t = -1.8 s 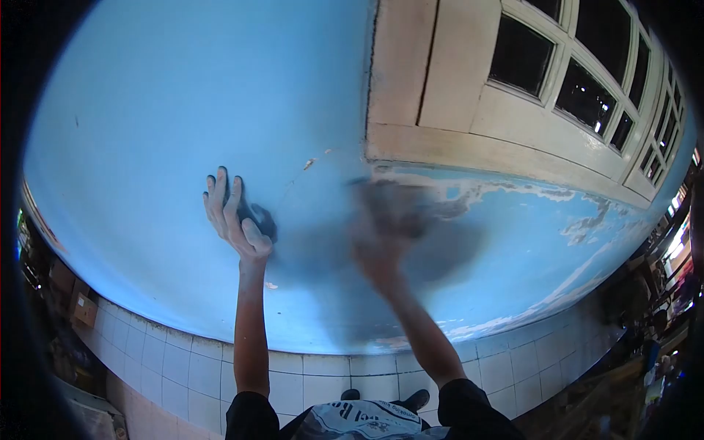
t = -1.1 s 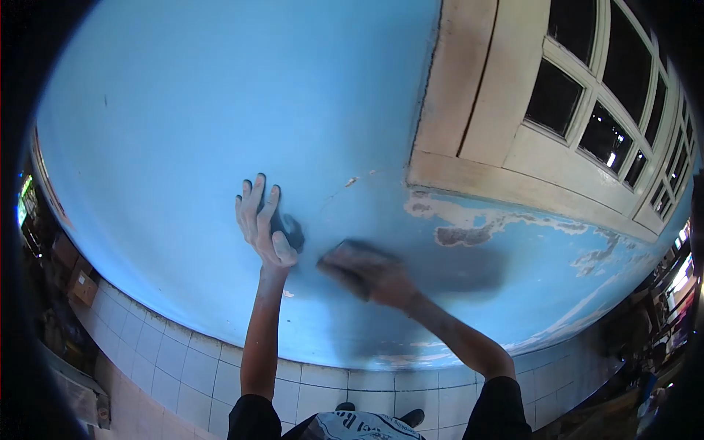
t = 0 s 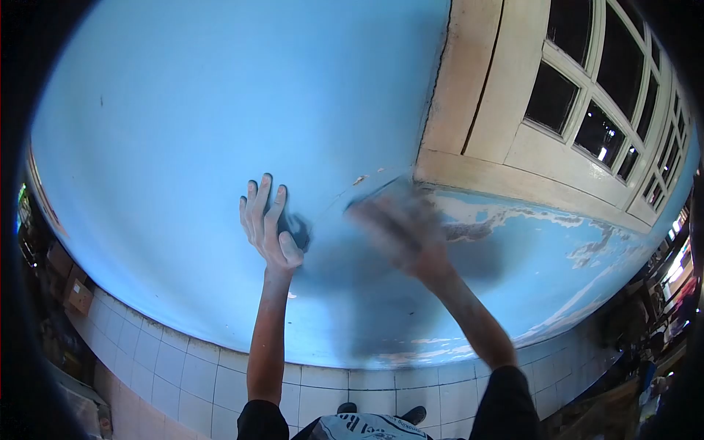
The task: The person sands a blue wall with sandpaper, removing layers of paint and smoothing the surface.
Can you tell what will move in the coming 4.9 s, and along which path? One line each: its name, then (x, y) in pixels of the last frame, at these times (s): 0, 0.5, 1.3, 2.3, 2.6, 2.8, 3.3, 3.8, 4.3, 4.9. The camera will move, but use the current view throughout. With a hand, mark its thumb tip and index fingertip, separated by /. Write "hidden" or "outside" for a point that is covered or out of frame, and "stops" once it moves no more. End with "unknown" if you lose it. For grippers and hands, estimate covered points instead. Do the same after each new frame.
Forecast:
folded gray sandpaper: (387, 217) (353, 266) (377, 252) (376, 228) (380, 233) (399, 236) (363, 228) (385, 232) (361, 248) (403, 246)
left hand: (281, 226)/(283, 185) (322, 263)/(322, 240) (416, 266)/(372, 239) (426, 244)/(387, 209) (415, 243)/(391, 213) (431, 244)/(405, 214) (398, 228)/(363, 202) (416, 237)/(381, 211) (389, 247)/(362, 225) (434, 257)/(417, 227)
right hand: (372, 245)/(347, 234) (350, 281)/(327, 272) (427, 199)/(407, 182) (428, 187)/(412, 164) (428, 186)/(412, 161) (428, 186)/(413, 162) (433, 183)/(421, 163) (429, 184)/(418, 163) (430, 186)/(418, 166) (452, 167)/(438, 146)

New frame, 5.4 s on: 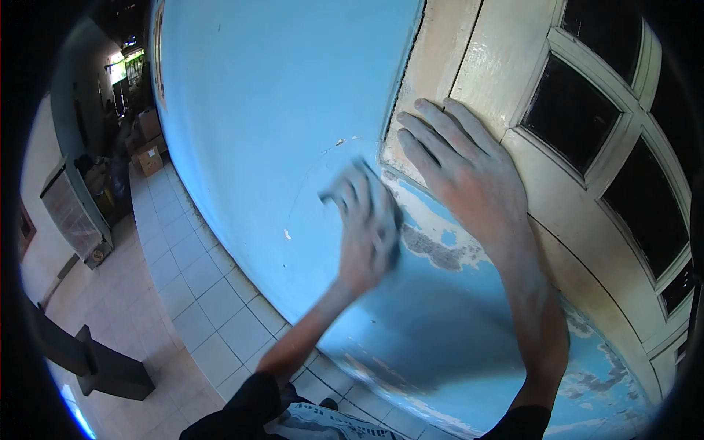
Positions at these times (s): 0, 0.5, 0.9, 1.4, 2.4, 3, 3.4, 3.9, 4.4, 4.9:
folded gray sandpaper: (360, 200) (353, 179) (367, 210) (353, 195) (365, 224) (366, 231) (371, 238) (364, 206) (341, 170) (381, 241)
left hand: (389, 224)/(384, 182) (387, 210)/(378, 170) (395, 234)/(390, 191) (381, 219)/(374, 181) (390, 253)/(387, 214) (376, 246)/(372, 214) (394, 266)/(391, 228) (392, 236)/(388, 194) (372, 198)/(367, 157) (405, 272)/(406, 235)

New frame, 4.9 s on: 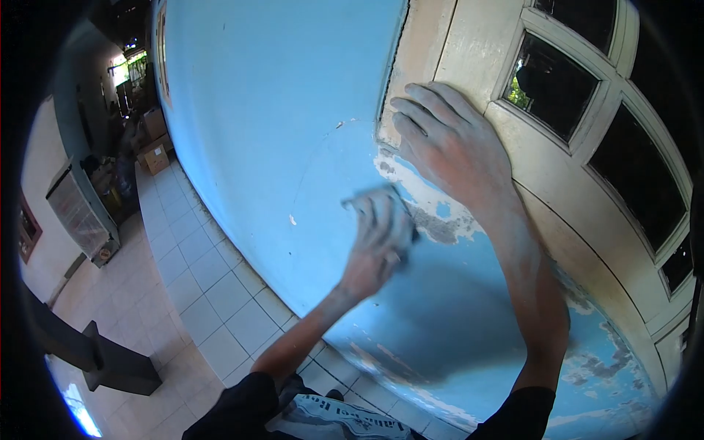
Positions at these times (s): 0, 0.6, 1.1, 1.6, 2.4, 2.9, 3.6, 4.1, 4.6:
folded gray sandpaper: (381, 218) (332, 162) (396, 227) (414, 246) (376, 220) (346, 184) (360, 215) (362, 185) (340, 143)
left hand: (404, 248)/(404, 212) (357, 178)/(343, 145) (412, 246)/(414, 209) (425, 278)/(440, 245) (398, 247)/(397, 213) (380, 207)/(362, 167) (390, 241)/(376, 202) (394, 215)/(383, 172) (376, 172)/(362, 134)

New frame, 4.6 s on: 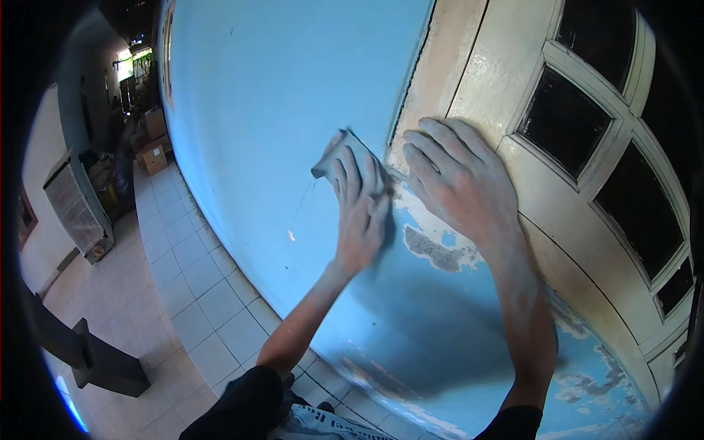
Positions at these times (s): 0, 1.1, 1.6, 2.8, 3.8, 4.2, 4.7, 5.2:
folded gray sandpaper: (348, 165) (334, 148) (367, 213) (383, 212) (384, 220) (410, 253) (385, 260) (370, 237)
left hand: (383, 197)/(370, 157) (368, 186)/(365, 153) (389, 243)/(386, 207) (398, 244)/(400, 208) (389, 250)/(399, 219) (405, 276)/(417, 245) (393, 281)/(393, 247) (376, 269)/(389, 232)

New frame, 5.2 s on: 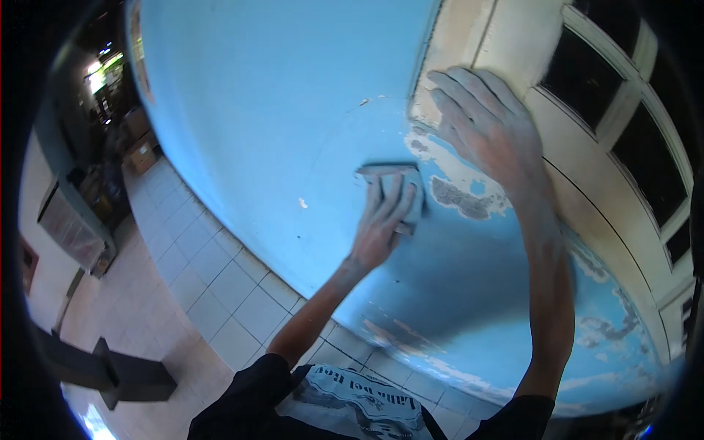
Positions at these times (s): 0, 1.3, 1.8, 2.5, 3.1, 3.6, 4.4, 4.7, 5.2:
folded gray sandpaper: (392, 194) (382, 195) (338, 205) (431, 217) (413, 238) (547, 300) (511, 261) (503, 262) (531, 297)
left hand: (400, 226)/(411, 186) (382, 222)/(401, 194) (344, 230)/(350, 199) (406, 240)/(437, 221) (377, 246)/(401, 239) (429, 113)/(448, 104) (529, 170)/(552, 173) (529, 172)/(540, 177) (516, 196)/(529, 201)
right hand: (447, 114)/(444, 96) (474, 110)/(451, 87) (461, 119)/(454, 87) (461, 121)/(448, 94) (392, 270)/(400, 227) (516, 301)/(552, 280) (473, 257)/(506, 243) (471, 257)/(495, 234) (492, 286)/(530, 263)

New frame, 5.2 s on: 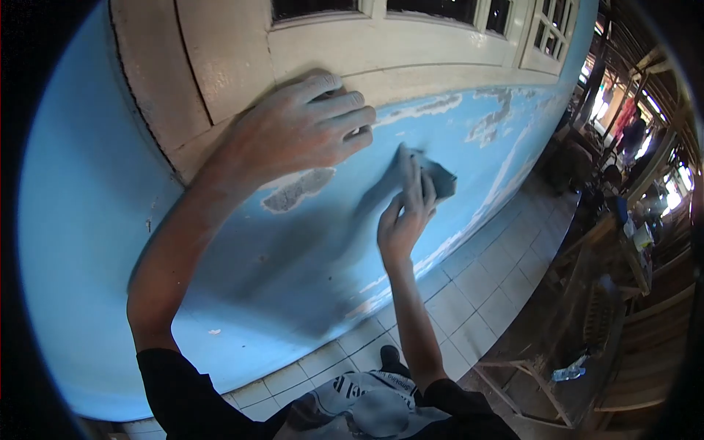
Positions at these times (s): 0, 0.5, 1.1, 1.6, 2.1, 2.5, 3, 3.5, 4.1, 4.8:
folded gray sandpaper: (427, 176) (423, 185) (432, 184) (431, 181) (429, 176) (425, 173) (428, 172) (424, 173) (413, 183) (426, 174)
left hand: (334, 134)/(349, 126) (359, 111)/(384, 103) (362, 108)/(387, 102) (359, 113)/(385, 105) (361, 107)/(387, 101) (354, 111)/(383, 107) (357, 110)/(384, 107) stops
right hand: (391, 204)/(396, 159) (398, 210)/(399, 166) (403, 201)/(406, 163) (403, 193)/(415, 159) (407, 197)/(405, 157) (402, 200)/(404, 157) (406, 201)/(405, 157) (399, 201)/(399, 160) (387, 207)/(389, 166) (402, 194)/(407, 153)

